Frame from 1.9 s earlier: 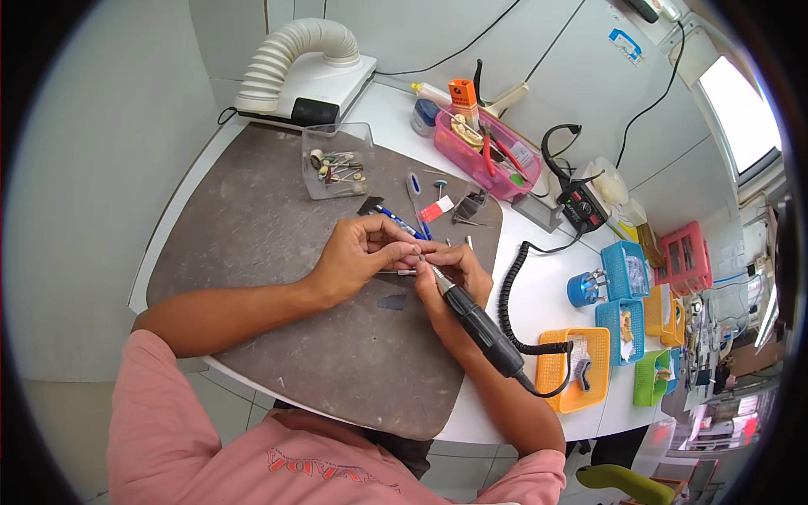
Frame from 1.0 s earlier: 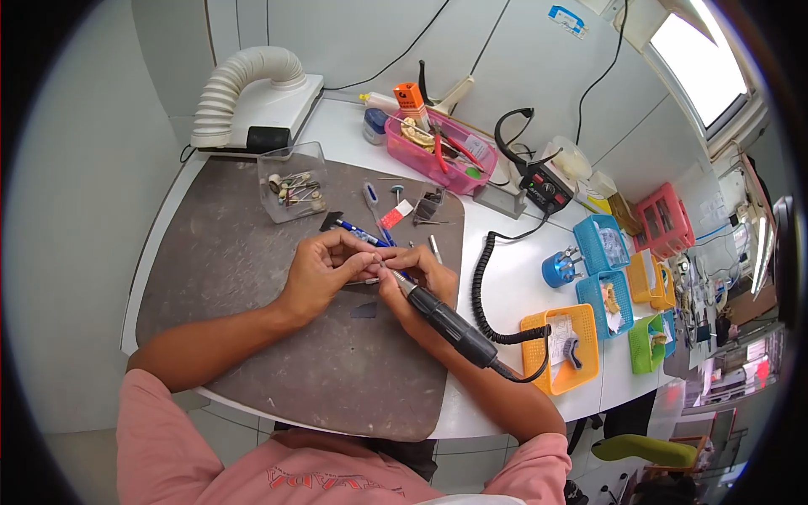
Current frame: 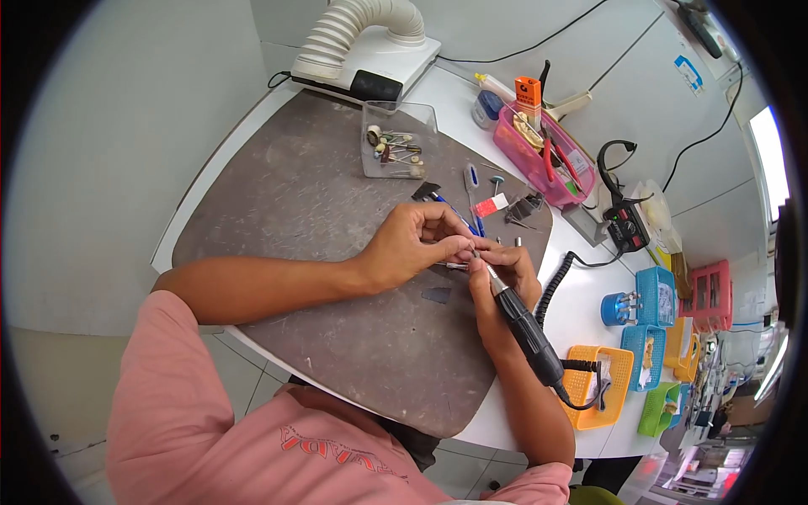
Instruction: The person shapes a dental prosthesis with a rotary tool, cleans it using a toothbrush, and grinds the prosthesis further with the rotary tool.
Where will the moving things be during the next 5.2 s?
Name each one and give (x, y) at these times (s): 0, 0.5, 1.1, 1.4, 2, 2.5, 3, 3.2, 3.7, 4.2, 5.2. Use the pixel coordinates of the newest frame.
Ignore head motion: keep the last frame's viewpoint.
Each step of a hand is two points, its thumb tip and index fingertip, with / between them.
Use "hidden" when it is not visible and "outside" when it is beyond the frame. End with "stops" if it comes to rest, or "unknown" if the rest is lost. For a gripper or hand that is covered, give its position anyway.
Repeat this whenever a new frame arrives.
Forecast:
black rotary tool handpiece: (523, 327) (524, 326) (542, 327) (539, 325) (538, 320) (532, 321) (533, 322) (539, 318) (560, 274) (542, 284) (543, 293)
left hand: (465, 237)/(468, 236) (464, 240)/(467, 239) (459, 268)/(461, 260) (410, 265)/(409, 254) (408, 259)/(417, 248) (408, 258)/(416, 250) (410, 253)/(416, 244) (405, 254)/(411, 245) (407, 253)/(413, 247) (412, 257)/(414, 250) (422, 257)/(425, 251)
right hand: (473, 258)/(484, 251) (474, 259)/(484, 252) (502, 251)/(508, 252) (500, 250)/(506, 253) (498, 249)/(505, 251) (491, 251)/(499, 251) (493, 251)/(502, 249) (497, 247)/(504, 248) (525, 275)/(526, 280) (534, 296)/(558, 283) (669, 346)/(672, 341)

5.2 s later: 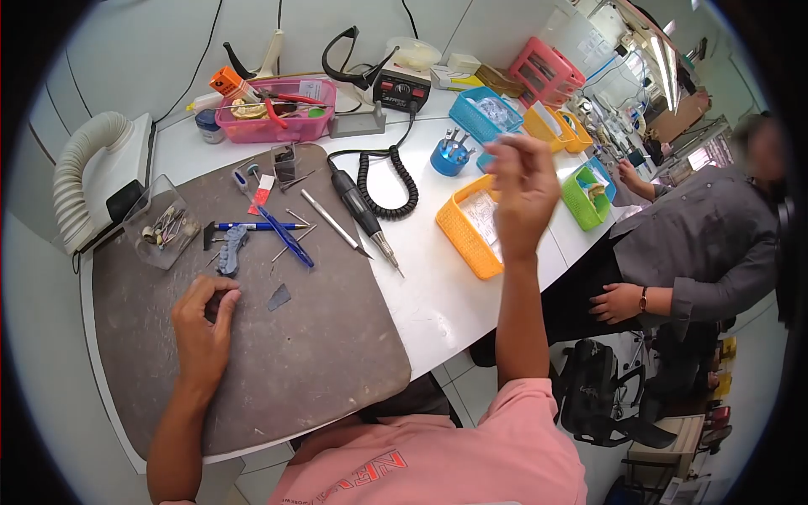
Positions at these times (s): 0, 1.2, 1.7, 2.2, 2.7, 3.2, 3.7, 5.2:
black rotary tool handpiece: (360, 212) (360, 212) (360, 212) (360, 212) (360, 212) (360, 212) (360, 212) (345, 275)
left hand: (233, 290)/(231, 284) (236, 287)/(239, 279) (239, 290)/(240, 282) (238, 288)/(241, 281) (240, 288)/(237, 285) (242, 289)/(238, 286) (239, 292)/(235, 285) (239, 255)/(246, 245)
right hand: (501, 143)/(502, 136) (564, 204)/(554, 202) (550, 202)/(541, 206) (548, 202)/(540, 205) (549, 203)/(540, 207) (550, 202)/(540, 208) (606, 227)/(602, 218) (269, 265)/(255, 251)

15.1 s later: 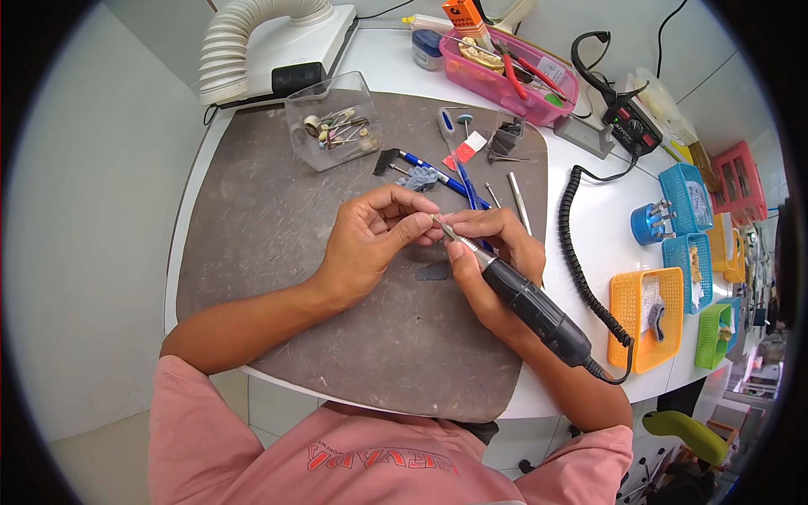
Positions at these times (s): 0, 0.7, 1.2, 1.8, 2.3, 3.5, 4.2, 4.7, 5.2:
black rotary tool handpiece: (530, 304) hidden hidden (533, 304) (539, 307) (533, 304) (534, 303) (535, 305) (556, 297)

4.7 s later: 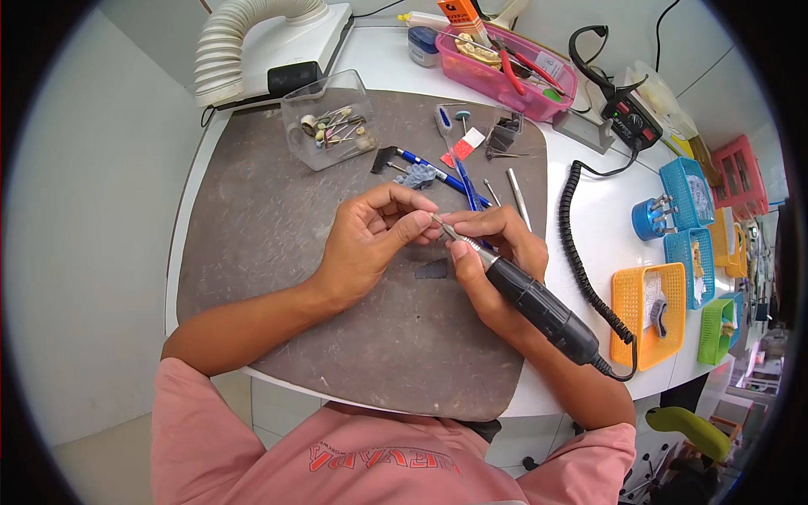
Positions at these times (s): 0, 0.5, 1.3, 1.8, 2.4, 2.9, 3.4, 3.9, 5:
black rotary tool handpiece: (534, 303) (556, 295) (555, 222) (540, 213) (511, 197) stops
small tooth-shaped dental prosthesis: (431, 215) (429, 213) (436, 219) (433, 214) (427, 210) (425, 206) (420, 204) (410, 198) (362, 189)
blue toothbrush: (461, 170) (461, 170) (461, 170) (461, 170) (491, 188) (528, 219) (522, 218) (505, 230) (514, 217)
right hand: (455, 242)/(460, 226) (481, 224)/(484, 216) (550, 238)/(574, 215) (508, 198)/(523, 176) (512, 205)/(506, 188) (531, 235)/(525, 206) (532, 233)/(525, 207) (525, 240)/(516, 211) (526, 251)/(503, 202)

